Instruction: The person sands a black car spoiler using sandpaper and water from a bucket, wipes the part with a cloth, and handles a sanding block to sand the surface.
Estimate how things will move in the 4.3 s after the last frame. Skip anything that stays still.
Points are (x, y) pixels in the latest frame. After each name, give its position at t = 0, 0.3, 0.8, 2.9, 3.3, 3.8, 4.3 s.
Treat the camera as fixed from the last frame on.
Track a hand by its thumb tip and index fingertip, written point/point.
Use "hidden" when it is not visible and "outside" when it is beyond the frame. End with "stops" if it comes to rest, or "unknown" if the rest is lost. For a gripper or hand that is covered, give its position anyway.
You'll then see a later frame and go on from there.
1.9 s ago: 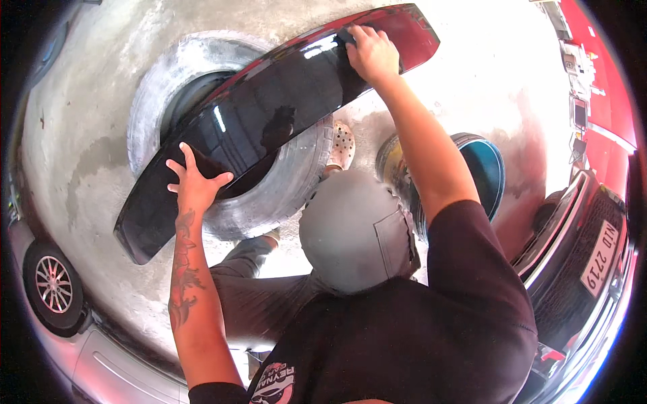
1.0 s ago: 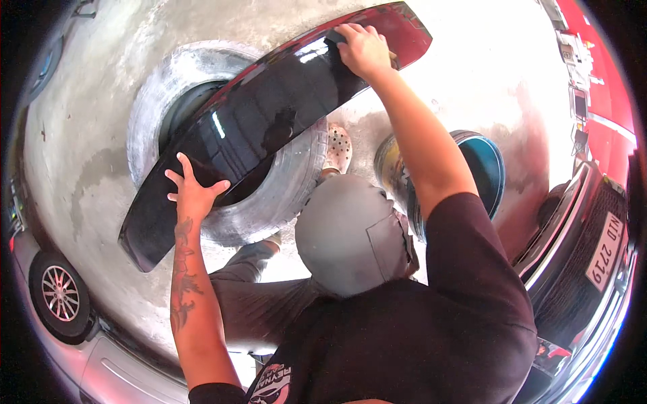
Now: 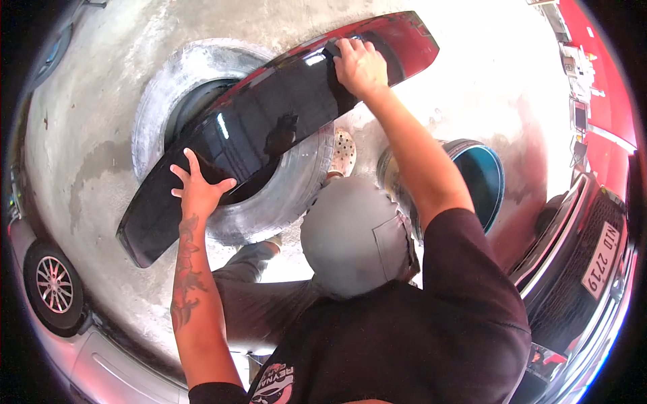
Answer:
gray sandpaper sheet with yellow backing: (336, 49) (344, 45) (344, 45) (242, 203) (242, 205) (245, 216) (244, 216)
green rectangular sponge: hidden hidden hidden (461, 195) (465, 88) (312, 55) (307, 131)
left hand: (233, 179)/(183, 147) (230, 178)/(185, 143) (231, 178)/(183, 145) (236, 232)/(228, 209) (233, 235)/(226, 200) (239, 240)/(235, 208) (236, 241)/(232, 208)
right hand: (338, 53)/(341, 42) (337, 55)/(342, 45) (347, 47)/(354, 38) (480, 187)/(479, 185) (468, 90)/(472, 75) (328, 70)/(321, 52) (331, 138)/(316, 118)

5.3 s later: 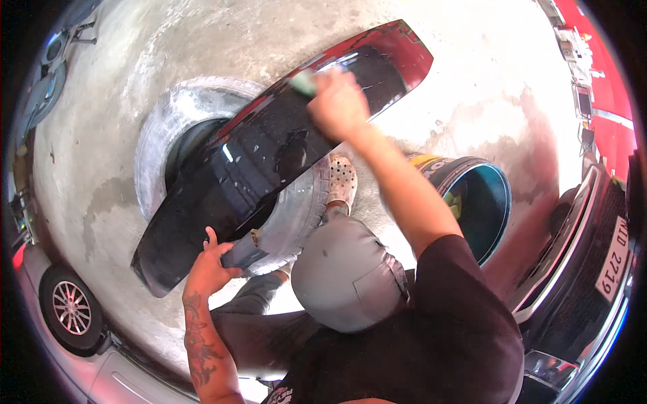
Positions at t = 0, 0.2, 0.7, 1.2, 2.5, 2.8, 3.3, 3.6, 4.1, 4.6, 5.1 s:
gray sandpaper sheet with yellow backing: (244, 251) (239, 253) (243, 265) (251, 264) (253, 259) (223, 215) (241, 174) (313, 183) (315, 189) (317, 195) (318, 196)
dark brown sanding block: hidden hidden hidden hidden (259, 242) (221, 213) (239, 173) (322, 191) (325, 204) stops
green rectangular sponge: (305, 84) (245, 187) hidden hidden hidden (315, 198) stops
left hand: (240, 274)/(233, 245) (236, 274)/(229, 245) (238, 283)/(233, 258) (243, 284)/(238, 261) (251, 280)/(244, 258) (251, 248)/(241, 226) (289, 248)/(284, 228) (293, 301)/(286, 272) (292, 106)/(326, 84) (289, 91)/(332, 76) (287, 97)/(326, 83)
right hand: (321, 97)/(326, 84) (266, 189)/(259, 174) (294, 196)/(286, 188) (295, 191)/(293, 182) (299, 207)/(299, 203) (260, 228)/(258, 187) (260, 197)/(260, 169) (275, 206)/(274, 202) (291, 220)/(283, 217) (294, 219)/(281, 210) (295, 220)/(282, 210)

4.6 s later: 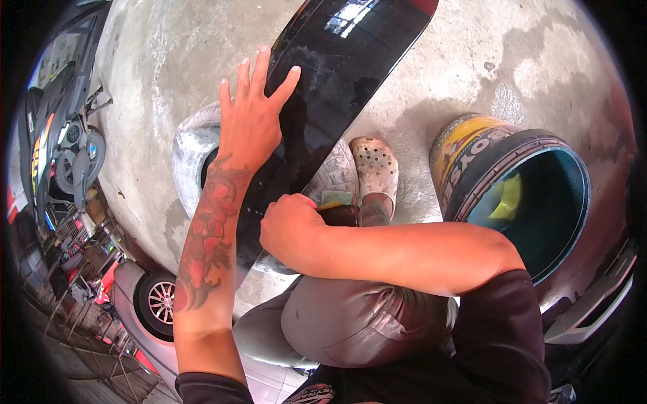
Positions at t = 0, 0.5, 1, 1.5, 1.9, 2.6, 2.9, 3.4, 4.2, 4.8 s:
gray sandpaper sheet with yellow backing: (328, 207) (329, 208) (332, 207) (334, 207) (338, 206) (542, 236) (546, 196) (539, 105) (324, 88) (310, 68)
left hand: (259, 104)/(298, 66) (262, 111)/(296, 76) (252, 113)/(287, 77) (266, 108)/(298, 73) (257, 125)/(290, 87) (260, 247)/(212, 221) (263, 244)/(213, 219) stops
right hand: (300, 242)/(290, 231) (301, 242)/(291, 231) (304, 241)/(295, 230) (302, 240)/(296, 230) (304, 237)/(298, 229) (542, 229)/(535, 193) (492, 191)/(492, 177) (528, 130)/(536, 82) (333, 92)/(310, 70) (329, 88)/(309, 66)

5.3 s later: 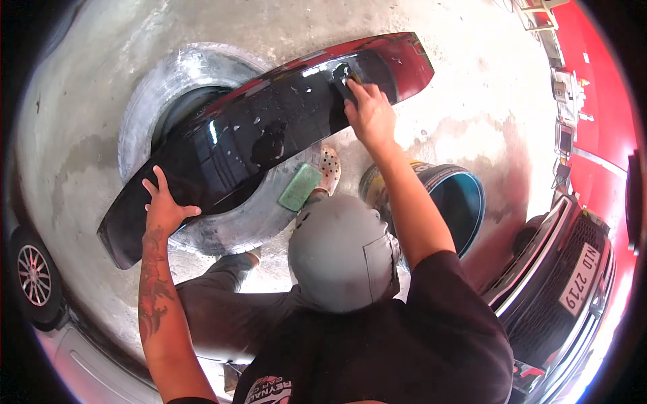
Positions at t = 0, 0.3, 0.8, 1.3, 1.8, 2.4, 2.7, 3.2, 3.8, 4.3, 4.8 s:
gray sandpaper sheet with yellow backing: (349, 86) (348, 72) (343, 80) (349, 77) (354, 74) (353, 78) (360, 82) (353, 77) (348, 76) (345, 81) (349, 73)
right hand: (350, 96)/(350, 76) (352, 88)/(352, 69) (340, 88)/(344, 70) (340, 83)/(352, 69) (357, 89)/(355, 71) (363, 88)/(356, 69) (365, 88)/(358, 70) (360, 88)/(354, 68) (347, 85)/(349, 66) (341, 88)/(347, 72) (351, 86)/(353, 70)

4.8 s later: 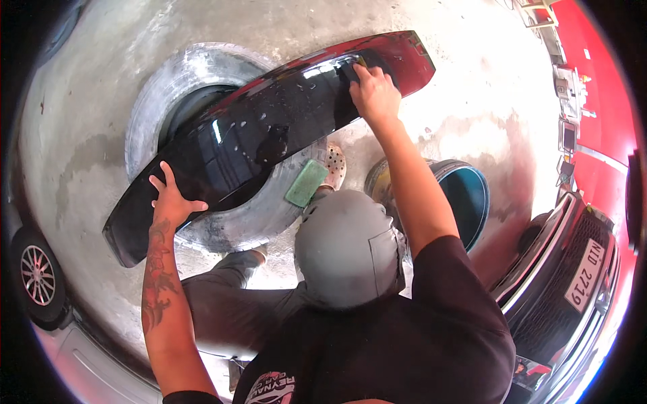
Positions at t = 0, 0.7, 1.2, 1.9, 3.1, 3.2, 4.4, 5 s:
gray sandpaper sheet with yellow backing: (353, 72) (363, 80) (355, 70) (352, 76) (254, 134) stops
green rectangular sponge: (306, 184) (306, 184) (306, 184) (306, 184) (325, 184) (329, 170) (420, 168) (419, 228)
right hand: (356, 84)/(357, 68) (368, 87)/(361, 69) (361, 81)/(356, 62) (346, 83)/(351, 70) (332, 169)/(324, 156) (338, 162)/(332, 149) (427, 180)/(442, 149) (428, 238)/(438, 220)

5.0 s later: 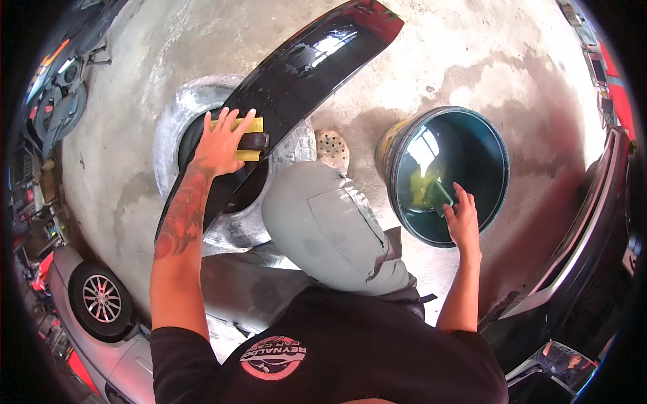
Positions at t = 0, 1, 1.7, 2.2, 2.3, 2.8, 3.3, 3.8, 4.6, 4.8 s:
gray sandpaper sheet with yellow backing: (241, 138) (204, 224) (230, 218) (193, 201) (195, 197) (218, 195) (228, 215) (235, 215) (231, 203) (228, 198)
dark brown sanding block: (249, 141) (214, 230) (244, 203) (265, 193) (260, 223) (254, 214) (254, 212) (247, 193) (256, 185) (256, 185)
green rectangular sponge: (439, 196) (416, 225) stops
left hand: (237, 160)/(251, 106) (215, 212)/(201, 201) (224, 215)/(221, 197) (186, 219)/(182, 200) (189, 218)/(183, 198) (216, 226)/(215, 205) (209, 212)/(215, 201) (211, 211)/(216, 202) (222, 206)/(231, 211) (228, 211)/(234, 220)
right hand: (448, 206)/(457, 184) (209, 224)/(205, 200) (230, 208)/(235, 171) (248, 185)/(244, 154) (230, 200)/(226, 196) (224, 202)/(233, 204) (232, 212)/(236, 212) (242, 210)/(249, 201) (241, 196)/(250, 190) (238, 196)/(246, 187)

